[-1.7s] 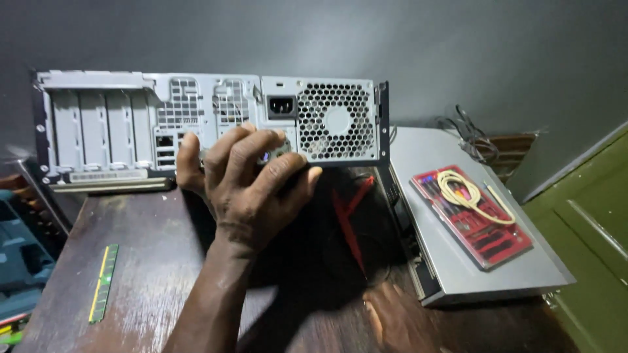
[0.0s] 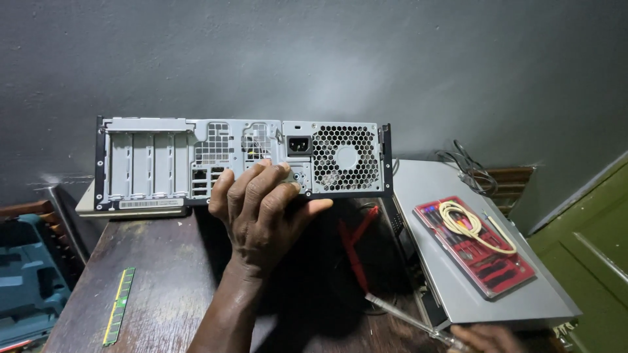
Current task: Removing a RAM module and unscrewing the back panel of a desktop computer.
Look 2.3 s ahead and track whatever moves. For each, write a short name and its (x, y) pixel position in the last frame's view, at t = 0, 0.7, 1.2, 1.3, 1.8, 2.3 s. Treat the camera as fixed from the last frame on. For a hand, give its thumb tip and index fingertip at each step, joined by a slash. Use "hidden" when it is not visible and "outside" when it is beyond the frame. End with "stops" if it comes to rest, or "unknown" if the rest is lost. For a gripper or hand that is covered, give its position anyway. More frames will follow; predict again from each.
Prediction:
clear-handled tester screwdriver: (420, 325) (427, 201) (420, 198) (420, 197) (398, 198) (389, 184)
right hand: (474, 336)/(471, 330) (442, 208)/(492, 183) (437, 200)/(484, 182) (434, 202)/(481, 183) (395, 201)/(445, 151) (395, 190)/(426, 151)

